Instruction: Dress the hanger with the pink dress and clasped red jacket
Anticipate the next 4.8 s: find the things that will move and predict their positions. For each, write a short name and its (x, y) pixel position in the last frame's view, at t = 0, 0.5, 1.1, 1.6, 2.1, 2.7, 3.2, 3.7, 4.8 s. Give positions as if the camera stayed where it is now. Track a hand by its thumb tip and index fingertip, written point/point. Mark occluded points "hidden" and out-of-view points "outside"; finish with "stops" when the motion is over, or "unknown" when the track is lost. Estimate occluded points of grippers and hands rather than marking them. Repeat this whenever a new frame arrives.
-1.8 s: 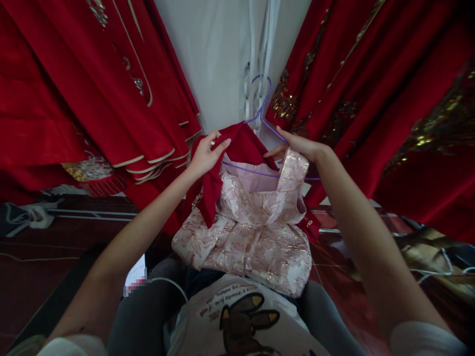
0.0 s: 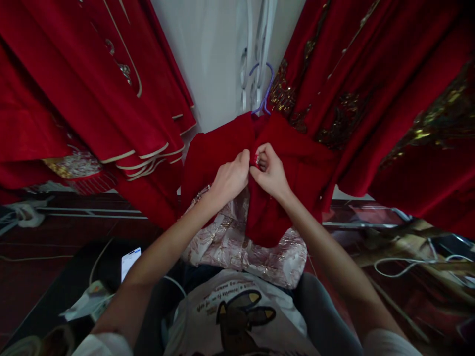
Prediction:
left hand: (244, 165)/(247, 161) (247, 165)/(248, 158) (252, 167)/(253, 164) (256, 166)/(253, 167) (256, 169)/(255, 170) (258, 166)/(256, 168) (235, 161)/(230, 163) (251, 207)/(260, 201) (225, 177)/(219, 171)
right hand: (256, 169)/(260, 159) (258, 165)/(260, 162) (261, 159)/(264, 154) (260, 163)/(264, 155) (258, 165)/(263, 156) (260, 166)/(263, 153) (288, 184)/(289, 165) (264, 204)/(263, 187) (234, 177)/(230, 172)

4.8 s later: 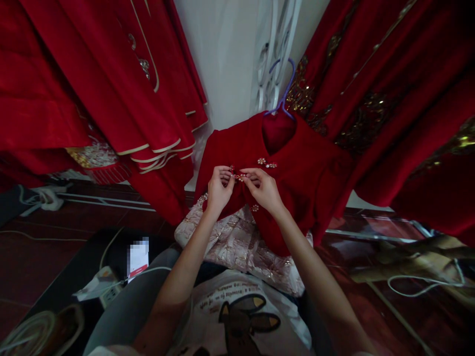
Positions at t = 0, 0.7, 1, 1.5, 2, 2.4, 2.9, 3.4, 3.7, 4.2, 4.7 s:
left hand: (234, 177)/(229, 171) (237, 175)/(237, 170) (238, 177)/(236, 174) (217, 206)/(222, 200) (225, 214)/(232, 210) (232, 211)/(234, 209) (219, 192)/(220, 182) (233, 214)/(233, 208) (233, 211)/(233, 211) (232, 211)/(233, 208) (236, 212)/(233, 210)
right hand: (244, 177)/(240, 172) (243, 173)/(239, 169) (242, 173)/(242, 170) (251, 208)/(253, 203) (241, 212)/(243, 212) (237, 209)/(236, 207) (252, 201)/(248, 198) (244, 209)/(241, 207) (244, 211)/(242, 208) (240, 214)/(238, 208) (239, 212)/(237, 208)

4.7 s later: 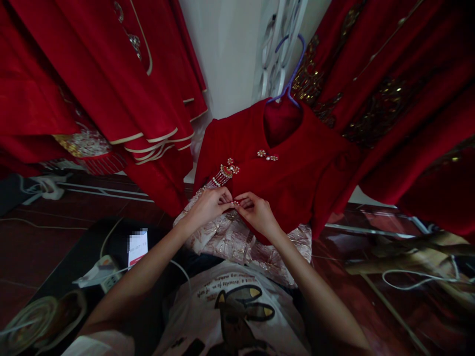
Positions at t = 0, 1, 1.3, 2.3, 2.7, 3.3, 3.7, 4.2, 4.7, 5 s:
pink brocade dress: (237, 235) (237, 235) (237, 235) (237, 235) (237, 235) (237, 235) (237, 235) (237, 235) (250, 219) (251, 217)
red jacket with clasps: (268, 172) (273, 174) (273, 174) (275, 173) (279, 175) (285, 174) (284, 176) (274, 140) (277, 132) (332, 226)
left hand: (235, 206)/(231, 203) (231, 171)/(233, 167) (235, 171)/(236, 169) (262, 160)/(268, 153) (273, 164)/(270, 158) (271, 151)/(265, 153) (237, 146)/(233, 149) (223, 129)/(225, 131) (223, 122)/(221, 128) (218, 118)/(219, 122)
right hand: (237, 206)/(236, 202) (247, 211)/(244, 207) (247, 212)/(243, 207) (254, 219)/(249, 215) (278, 238)/(265, 237) (272, 204)/(265, 196) (237, 179)/(263, 153) (289, 176)/(326, 149) (334, 140)/(342, 135) (335, 144)/(335, 159)

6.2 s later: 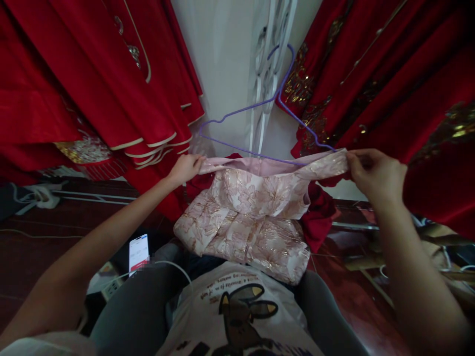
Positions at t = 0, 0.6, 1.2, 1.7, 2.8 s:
left hand: (206, 158)/(203, 165) (251, 161)/(248, 164) (239, 157)/(235, 165) (256, 168)/(251, 174) (198, 135)/(198, 147)
right hand: (349, 160)/(347, 157) (351, 164)/(351, 163) (354, 175)/(353, 173) (355, 136)/(350, 133) (330, 130)/(335, 127)

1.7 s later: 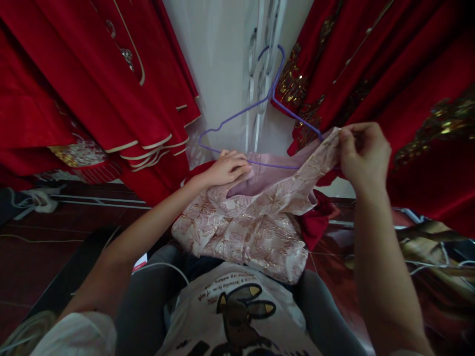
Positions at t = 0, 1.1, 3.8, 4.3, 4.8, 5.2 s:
red jacket with clasps: (316, 220) (316, 220) (235, 140) (250, 131) (263, 135) (270, 139)
left hand: (251, 168)/(246, 174) (194, 136)/(194, 149) (231, 130)/(225, 140) (235, 124)/(234, 128) (238, 126)/(236, 134) (239, 128)/(237, 134)
right hand: (347, 134)/(343, 131) (323, 129)/(328, 126) (283, 116)/(282, 131) (292, 129)/(292, 120) (355, 133)/(349, 123) (387, 166)/(377, 161)

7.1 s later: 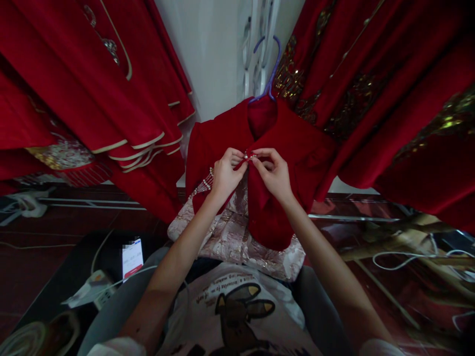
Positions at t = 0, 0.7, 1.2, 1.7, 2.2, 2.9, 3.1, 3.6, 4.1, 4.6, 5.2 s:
left hand: (245, 163)/(243, 159) (251, 163)/(249, 161) (252, 162)/(251, 162) (253, 160)/(252, 161) (254, 160)/(251, 159) (259, 195)/(266, 182) (228, 175)/(229, 170) (224, 177)/(220, 167) (224, 176)/(223, 167) (222, 173)/(222, 170) (205, 200)/(209, 195)
right hand: (255, 159)/(253, 154) (257, 158)/(256, 153) (252, 159)/(255, 150) (254, 158)/(258, 150) (258, 168)/(261, 154) (300, 179)/(306, 169) (289, 205)/(289, 183) (247, 195)/(250, 186) (227, 172)/(226, 167) (227, 170)/(224, 169) (249, 197)/(248, 198)

